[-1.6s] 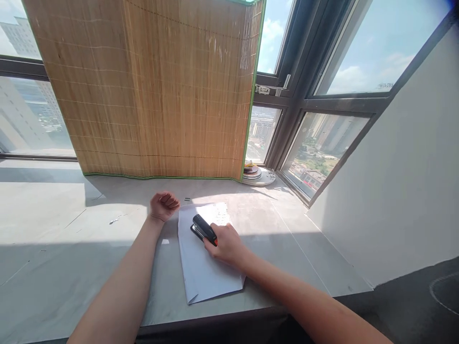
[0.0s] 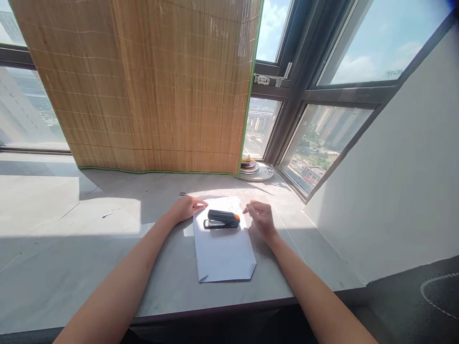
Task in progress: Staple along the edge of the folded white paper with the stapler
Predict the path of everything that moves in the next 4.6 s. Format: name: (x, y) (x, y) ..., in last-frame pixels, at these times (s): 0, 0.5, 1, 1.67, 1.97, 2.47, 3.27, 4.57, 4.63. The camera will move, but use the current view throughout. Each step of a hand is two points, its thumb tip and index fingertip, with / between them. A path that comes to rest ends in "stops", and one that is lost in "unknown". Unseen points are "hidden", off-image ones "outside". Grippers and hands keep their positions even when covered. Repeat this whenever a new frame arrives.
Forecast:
black stapler with orange button: (222, 220) (222, 219) (224, 219) (228, 212) (234, 208) (222, 223) stops
left hand: (204, 207)/(207, 206) (205, 207)/(207, 207) (199, 195)/(201, 195) (217, 208)/(209, 206) (202, 194)/(194, 198) (208, 191)/(208, 188) (219, 206)/(219, 197) (194, 190)/(197, 192) (195, 190)/(199, 192)
right hand: (247, 204)/(244, 217) (240, 214)/(252, 225) (226, 222)/(224, 219) (236, 216)/(226, 216) (235, 213)/(235, 207) (226, 230)/(225, 222) (222, 223)/(219, 204) (223, 227)/(219, 215) (222, 229)/(218, 218)

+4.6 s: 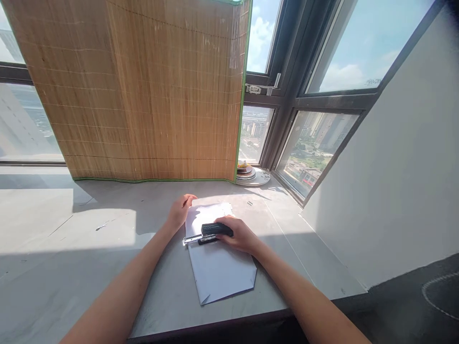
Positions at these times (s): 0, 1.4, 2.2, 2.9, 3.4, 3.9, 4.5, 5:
black stapler with orange button: (216, 232) (228, 217) (229, 217) (236, 212) (231, 218) (245, 205) (246, 215) (242, 220)
folded white paper: (219, 256) (219, 256) (219, 256) (219, 256) (219, 256) (219, 256) (206, 241) (203, 249)
left hand: (192, 198)/(196, 200) (211, 213)/(211, 215) (213, 219)/(212, 218) (211, 214)/(211, 214) (215, 220)/(217, 216) (205, 209)/(207, 202) (187, 202)/(188, 204) (206, 214)/(208, 212)
right hand: (219, 237)/(214, 226) (232, 220)/(227, 213) (231, 221)/(227, 216) (236, 215)/(235, 208) (231, 222)/(229, 214) (245, 208)/(245, 201) (247, 218)/(244, 209) (240, 219)/(234, 209)

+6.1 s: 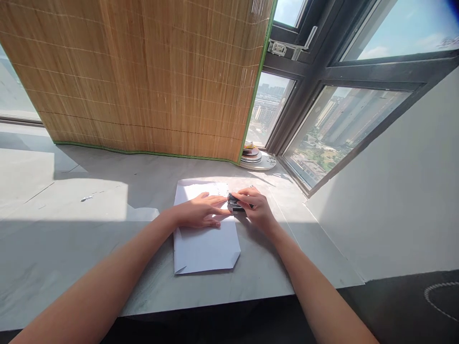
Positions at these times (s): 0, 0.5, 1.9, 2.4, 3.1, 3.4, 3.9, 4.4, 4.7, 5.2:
black stapler with orange button: (238, 204) (237, 203) (215, 199) (246, 217) (263, 225) (263, 225) (263, 225) (174, 217) stops
folded white paper: (206, 230) (206, 230) (203, 232) (243, 241) (258, 242) (204, 241) (156, 246) (152, 247) (154, 248) (152, 253)
left hand: (222, 225)/(233, 219) (222, 226)/(233, 219) (170, 161)/(169, 180) (175, 164)/(166, 181) (161, 166)/(152, 181) (123, 156)/(126, 179) (120, 161)/(111, 180) (147, 179)/(145, 194) (148, 180)/(148, 193) (133, 175)/(138, 185)
right hand: (239, 199)/(230, 196) (238, 200)/(228, 197) (218, 205)/(219, 200) (247, 222)/(247, 216) (241, 199)/(239, 188) (201, 195)/(201, 181) (164, 191)/(168, 175) (165, 234)/(168, 221) (171, 228)/(167, 212) (180, 229)/(181, 217)

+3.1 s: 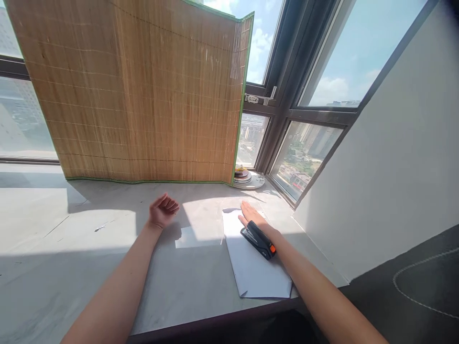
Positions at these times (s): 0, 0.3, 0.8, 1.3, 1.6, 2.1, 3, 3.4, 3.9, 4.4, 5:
black stapler with orange button: (259, 240) (259, 240) (259, 240) (177, 240) (177, 243) (176, 243) (191, 221) (195, 223) (178, 251) (181, 255) (181, 255)
folded white paper: (256, 256) (206, 260) (163, 268) (157, 269) (158, 269) (152, 276) stops
short strip of staples: hidden hidden hidden hidden hidden hidden hidden (152, 219) (143, 216) (140, 217) hidden
short strip of staples: (177, 207) (177, 207) (177, 207) (177, 207) (177, 207) (177, 207) (177, 207) (177, 207) (177, 207) (176, 208) (138, 214)
left hand: (168, 194)/(159, 207) (138, 189)/(138, 207) (137, 193)/(129, 210) (155, 206)/(153, 219) (156, 207)/(156, 218) (143, 203)/(147, 212) (147, 202)/(164, 199) (137, 202)/(156, 197) (117, 202)/(139, 196) (118, 202)/(133, 202) (116, 204)/(136, 199)
right hand: (237, 217)/(235, 207) (201, 217)/(201, 203) (169, 216)/(172, 201) (173, 254)/(175, 241) (179, 248)/(174, 234) (187, 247)/(186, 237) (190, 233)/(176, 227) (189, 231)/(184, 222) (175, 249)/(173, 242) (178, 208)/(174, 208) (140, 216)/(135, 217)

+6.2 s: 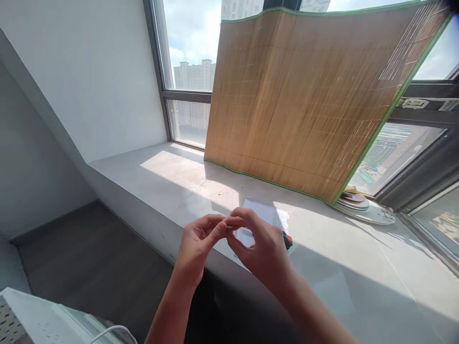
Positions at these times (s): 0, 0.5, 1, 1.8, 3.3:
left hand: (226, 223)/(229, 221) (181, 268)/(184, 257) unknown
right hand: (231, 230)/(228, 222) (179, 278)/(172, 289) outside outside outside

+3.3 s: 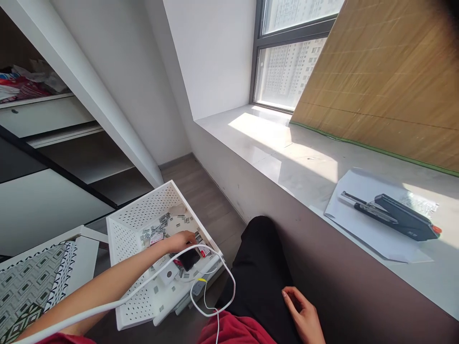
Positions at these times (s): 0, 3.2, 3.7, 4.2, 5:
right hand: (282, 293)/(282, 295) (285, 290)/(284, 296) (284, 286)/(282, 291) (303, 291)/(299, 294) (427, 205)/(429, 198)

